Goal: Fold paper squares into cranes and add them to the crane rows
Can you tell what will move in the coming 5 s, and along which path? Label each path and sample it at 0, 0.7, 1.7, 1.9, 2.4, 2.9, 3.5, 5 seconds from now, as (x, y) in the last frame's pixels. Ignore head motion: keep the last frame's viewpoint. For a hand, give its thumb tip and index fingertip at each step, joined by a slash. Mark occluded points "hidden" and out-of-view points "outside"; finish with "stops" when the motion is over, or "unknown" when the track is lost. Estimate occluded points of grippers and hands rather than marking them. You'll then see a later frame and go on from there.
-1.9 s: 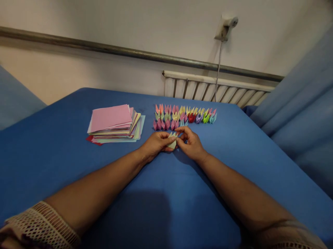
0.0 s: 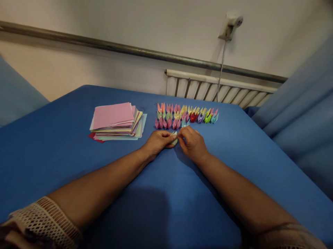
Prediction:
light green paper crane: (174, 139) (174, 138) (175, 135) (175, 135) (173, 135) (174, 136) (174, 136) (172, 132)
left hand: (180, 137)/(178, 140) (180, 136)/(178, 138) (179, 135)/(177, 137) (179, 135)/(177, 136) (177, 133)/(175, 133) (178, 133)/(176, 134) (178, 134)/(177, 134) (177, 132)/(174, 134)

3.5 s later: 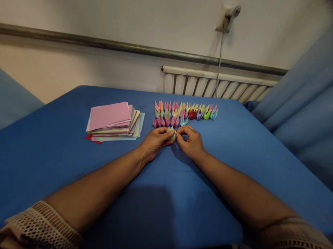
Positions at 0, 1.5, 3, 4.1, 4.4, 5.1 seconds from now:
right hand: (179, 135)/(177, 136) (175, 135)/(175, 135) (176, 135)/(175, 135) (173, 136)/(176, 139) (173, 134)/(175, 136) (174, 133)/(178, 129)

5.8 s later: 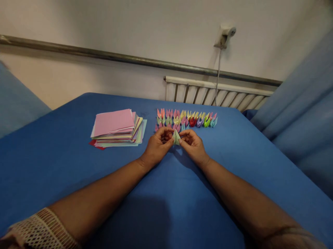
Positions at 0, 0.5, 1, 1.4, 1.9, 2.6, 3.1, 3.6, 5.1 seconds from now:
light green paper crane: (176, 138) (178, 140) (177, 138) (177, 136) (177, 136) (176, 149) (175, 152) (178, 150) (173, 153)
left hand: (176, 139)/(175, 132) (178, 140)/(175, 138) (176, 140)/(177, 134) (177, 140)/(174, 137) (175, 138)/(173, 138) (173, 146)/(171, 147) (169, 154)/(169, 154) (171, 152)/(169, 151) (176, 144)/(177, 146)
right hand: (179, 140)/(180, 136) (178, 141)/(180, 138) (179, 140)/(182, 140) (180, 139)/(182, 138) (180, 140)/(182, 138) (180, 150)/(180, 148) (182, 152)/(182, 152) (180, 152)/(180, 150) (177, 154)/(178, 153)

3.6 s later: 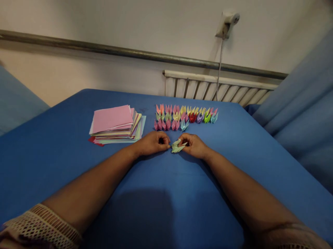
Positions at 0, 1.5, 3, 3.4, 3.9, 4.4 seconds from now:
light green paper crane: (177, 147) (171, 150) (170, 152) (170, 152) (171, 149) (172, 148)
left hand: (170, 148)/(168, 148) (175, 141)/(176, 142) (174, 144)/(170, 147) (174, 141)/(170, 146) (170, 139)/(169, 140) (170, 150)/(168, 151)
right hand: (179, 148)/(179, 146) (176, 150)/(176, 149) stops

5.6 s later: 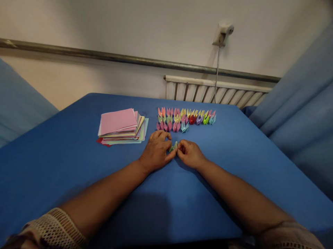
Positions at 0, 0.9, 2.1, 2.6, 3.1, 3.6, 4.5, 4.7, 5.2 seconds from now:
left hand: (177, 150)/(170, 152) (177, 151)/(172, 153) (177, 152)/(177, 149) (174, 148)/(173, 150) (174, 149)/(174, 150) (172, 150)/(176, 151) (175, 148)/(175, 149) (172, 141)/(174, 136) (166, 138)/(168, 134)
right hand: (178, 150)/(179, 151) (177, 150)/(179, 152) (177, 150)/(179, 152) (177, 153)/(177, 152) (178, 150)/(177, 152) (176, 152)/(176, 152) (177, 150)/(176, 153) (178, 149)/(179, 152) (180, 146)/(179, 142)

